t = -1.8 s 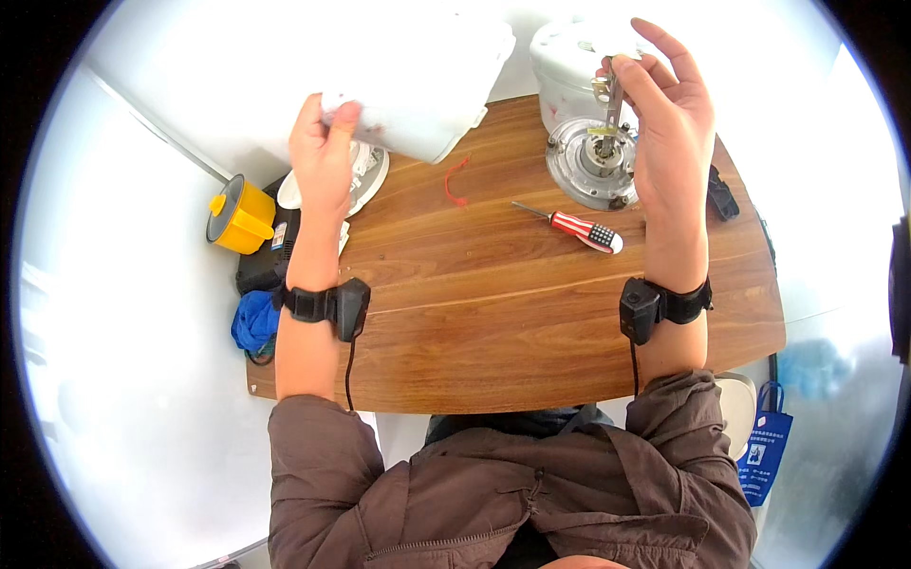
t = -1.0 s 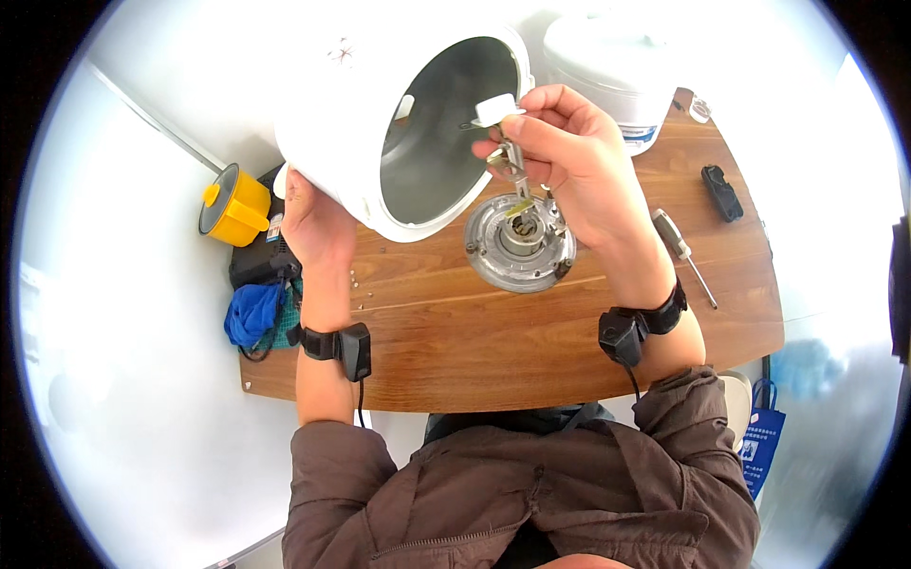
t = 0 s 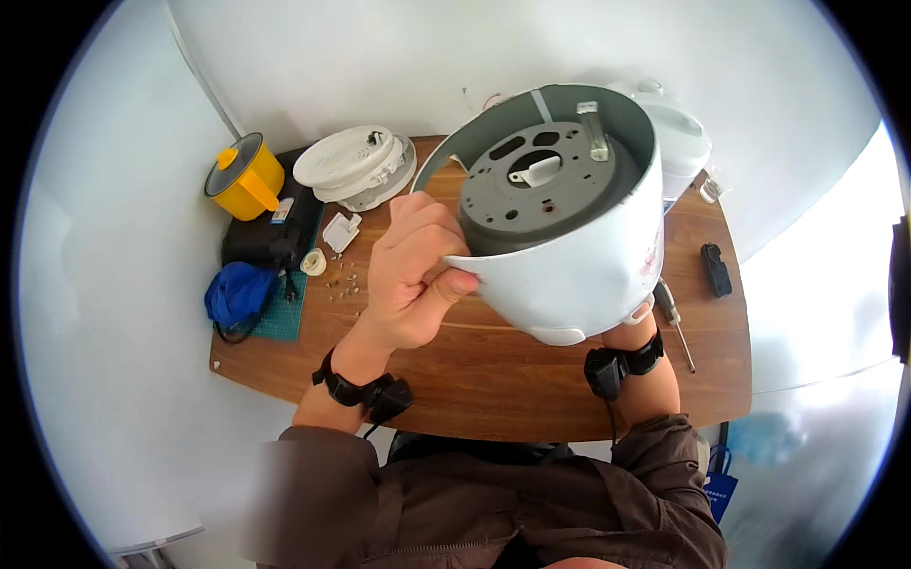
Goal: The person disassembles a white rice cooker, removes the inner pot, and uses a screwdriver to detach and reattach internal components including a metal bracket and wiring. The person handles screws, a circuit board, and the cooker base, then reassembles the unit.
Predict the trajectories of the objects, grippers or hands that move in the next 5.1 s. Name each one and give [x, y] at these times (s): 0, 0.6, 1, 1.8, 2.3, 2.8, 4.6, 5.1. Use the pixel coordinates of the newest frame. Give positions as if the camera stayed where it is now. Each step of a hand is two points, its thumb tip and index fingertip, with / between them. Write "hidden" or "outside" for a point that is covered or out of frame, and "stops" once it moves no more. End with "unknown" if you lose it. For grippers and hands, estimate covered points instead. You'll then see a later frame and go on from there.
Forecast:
white rice cooker body shell: [548, 213] [536, 234] [533, 241] [528, 252] [523, 252] [504, 236] [469, 223] [469, 224]
metal heating plate with switch lever: [538, 174] [524, 180] [515, 184] [500, 190] [480, 197] [461, 192] [456, 200] [454, 197]
left hand: [490, 287]/[463, 266] [487, 264]/[467, 251] [489, 162]/[482, 169] [499, 191]/[486, 203] [475, 190]/[471, 215] [454, 189]/[451, 212] [440, 160]/[435, 183] [438, 142]/[434, 168]
right hand: [587, 250]/[574, 193] [568, 242]/[557, 180] [559, 222]/[536, 182] [537, 250]/[511, 203] [530, 243]/[508, 207] [515, 250]/[500, 222] [549, 198]/[541, 198] [548, 199]/[539, 201]

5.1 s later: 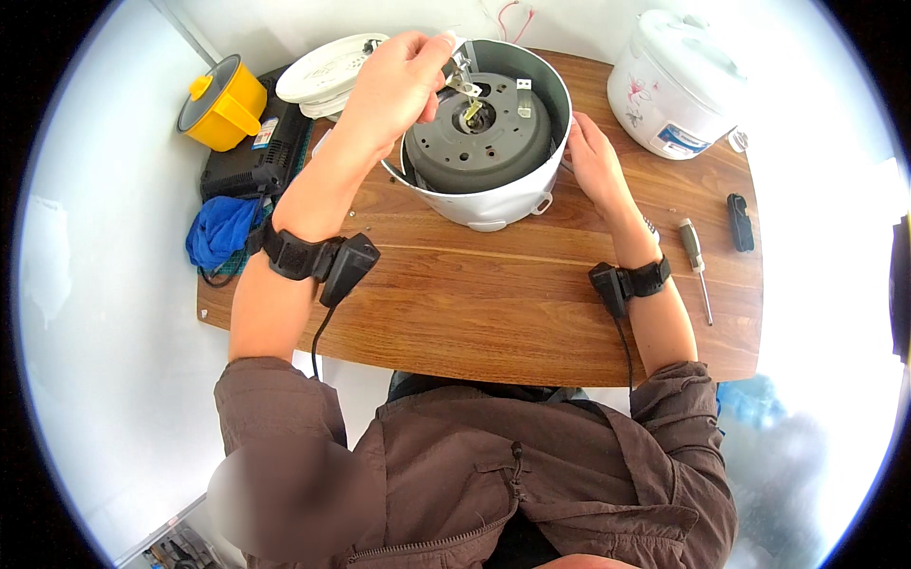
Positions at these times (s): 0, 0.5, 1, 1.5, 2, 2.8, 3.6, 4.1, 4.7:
metal heating plate with switch lever: [470, 102] [465, 103] [459, 107] [451, 115] [447, 104] [498, 118] [499, 127] [483, 116] [487, 121]
left hand: [455, 37]/[446, 68] [421, 35]/[424, 66] [389, 60]/[410, 74] [372, 85]/[395, 94] [393, 70]/[416, 90] [393, 69]/[403, 65] [393, 126]/[422, 93] [386, 126]/[420, 95] [388, 126]/[424, 101]
right hand: [570, 118]/[557, 120] [569, 118]/[557, 122] [569, 120]/[557, 123] [579, 111]/[576, 104] [461, 120]/[455, 84] [509, 120]/[483, 105] [522, 148]/[502, 129] [510, 144]/[488, 123] [517, 152]/[491, 130]

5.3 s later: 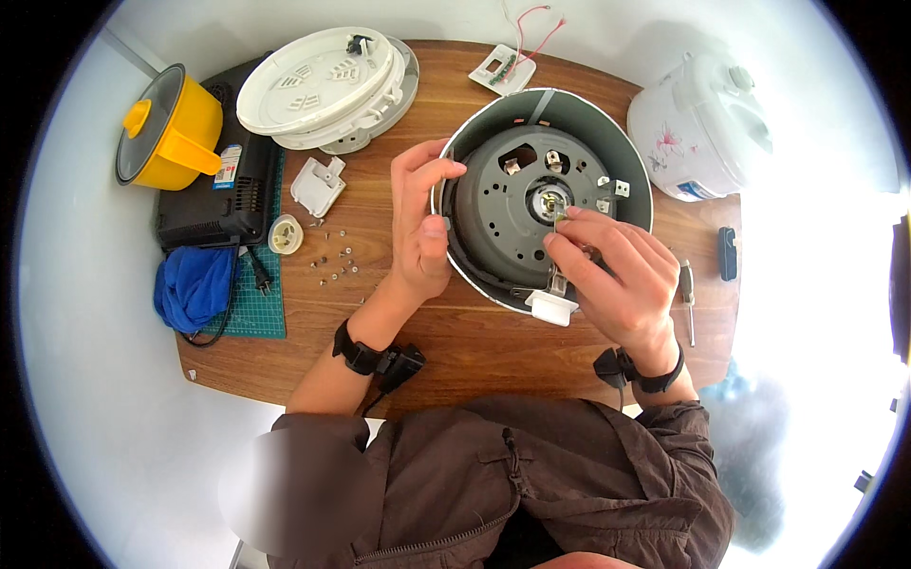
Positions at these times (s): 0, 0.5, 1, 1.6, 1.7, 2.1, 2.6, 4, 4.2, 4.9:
metal heating plate with switch lever: [552, 211] [561, 210] [564, 205] [560, 203] [559, 202] [553, 200] [552, 196] [515, 175] [500, 161] [485, 174]
left hand: [438, 220]/[460, 163] [466, 199]/[470, 162] [520, 154]/[518, 137] [519, 149]/[516, 140] [517, 148]/[515, 140] [513, 143]/[513, 136] [513, 141]/[510, 133] [444, 170]/[473, 169] [458, 173]/[483, 172] [471, 167]/[484, 182]
right hand: [571, 257]/[560, 242] [580, 253]/[568, 235] [583, 252]/[575, 233] [578, 249]/[575, 237] [577, 248]/[574, 234] [577, 242]/[564, 225] [577, 235]/[566, 218] [560, 182]/[552, 173] [552, 176]/[546, 170] [533, 182]/[533, 171]

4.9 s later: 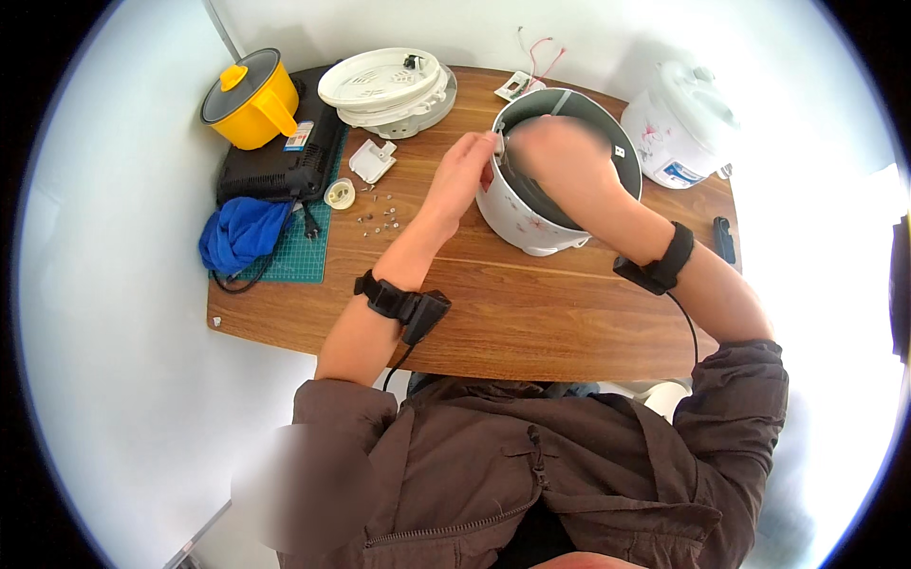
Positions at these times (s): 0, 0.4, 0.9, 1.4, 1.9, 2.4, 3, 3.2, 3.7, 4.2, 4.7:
metal heating plate with switch lever: [503, 148] [491, 148] [493, 151] [523, 155] [517, 152] [527, 153] [505, 149] [495, 149] [494, 148] [493, 146] [511, 143]
left hand: [492, 138]/[502, 154] [482, 144]/[492, 153] [461, 155]/[474, 160] [457, 153]/[469, 158] [457, 153]/[475, 144] [481, 168]/[481, 137] [477, 161]/[478, 141] [471, 162]/[475, 141] [346, 150]/[345, 137] [325, 159]/[338, 138] [306, 149]/[316, 131]
right hand: [538, 154]/[538, 145] [535, 163]/[536, 156] [541, 136]/[522, 123] [551, 166]/[550, 151] [547, 155]/[548, 153] [559, 156]/[549, 147] [550, 154]/[521, 146] [550, 156]/[516, 148] [551, 157]/[516, 146] [552, 157]/[516, 145] [566, 157]/[529, 145]

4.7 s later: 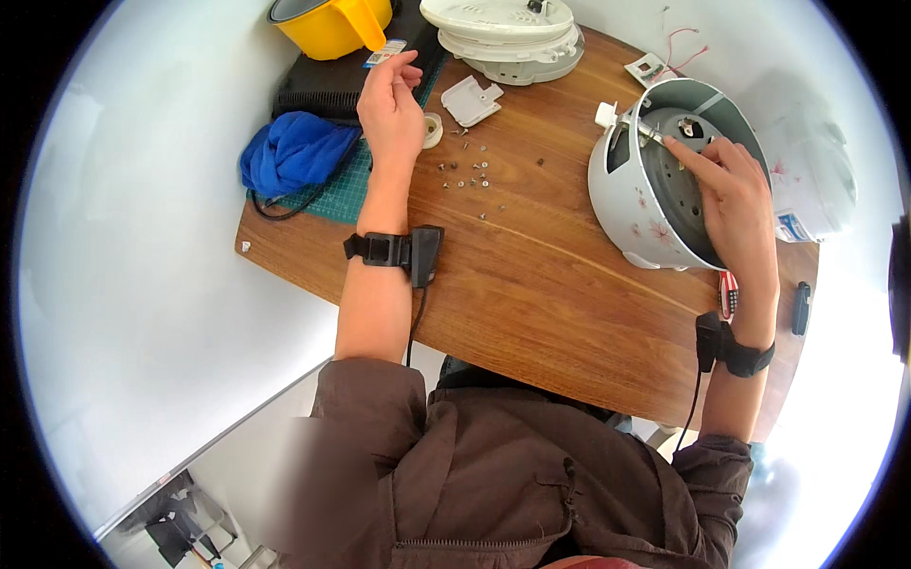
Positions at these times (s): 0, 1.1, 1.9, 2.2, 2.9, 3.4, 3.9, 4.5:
metal heating plate with switch lever: [652, 134] [665, 154] [629, 148] [640, 139] [639, 139] [637, 137] stops
white control panel with red wires: [651, 70] [651, 70] [651, 70] [651, 70] [645, 74] [612, 13] [534, 56] [535, 69]
left hand: [397, 72]/[414, 54] [673, 391]/[690, 393] [662, 213]/[661, 218] [618, 47]/[629, 47] [628, 89]/[626, 87] outside [495, 32]/[503, 22] [496, 39]/[512, 29]
right hand: [708, 172]/[674, 144] [704, 193]/[668, 155] [683, 174]/[649, 146] [692, 181]/[661, 151] [688, 182]/[657, 152] [689, 179]/[657, 150] [687, 171]/[659, 146] [689, 172]/[659, 142]

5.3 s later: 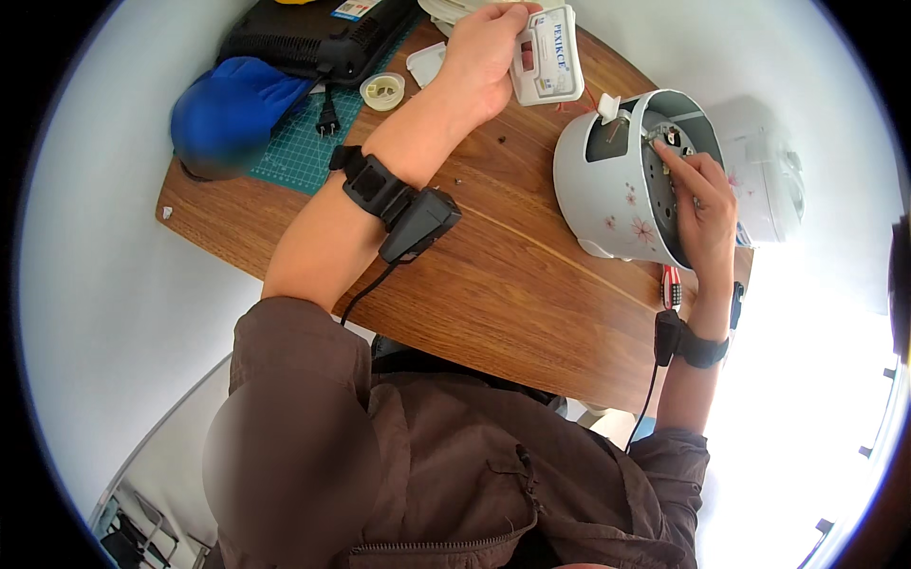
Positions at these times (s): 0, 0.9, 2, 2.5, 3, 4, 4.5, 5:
white control panel with red wires: [545, 57] [555, 60] hidden [554, 114] [545, 93] [504, 100] [501, 117] [497, 109]
left hand: [522, 11]/[541, 11] [565, 15]/[596, 6] [538, 83]/[584, 56] [543, 125]/[556, 57] [563, 144]/[535, 38] [486, 61]/[524, 71] [507, 95]/[532, 102] [511, 87]/[526, 85]

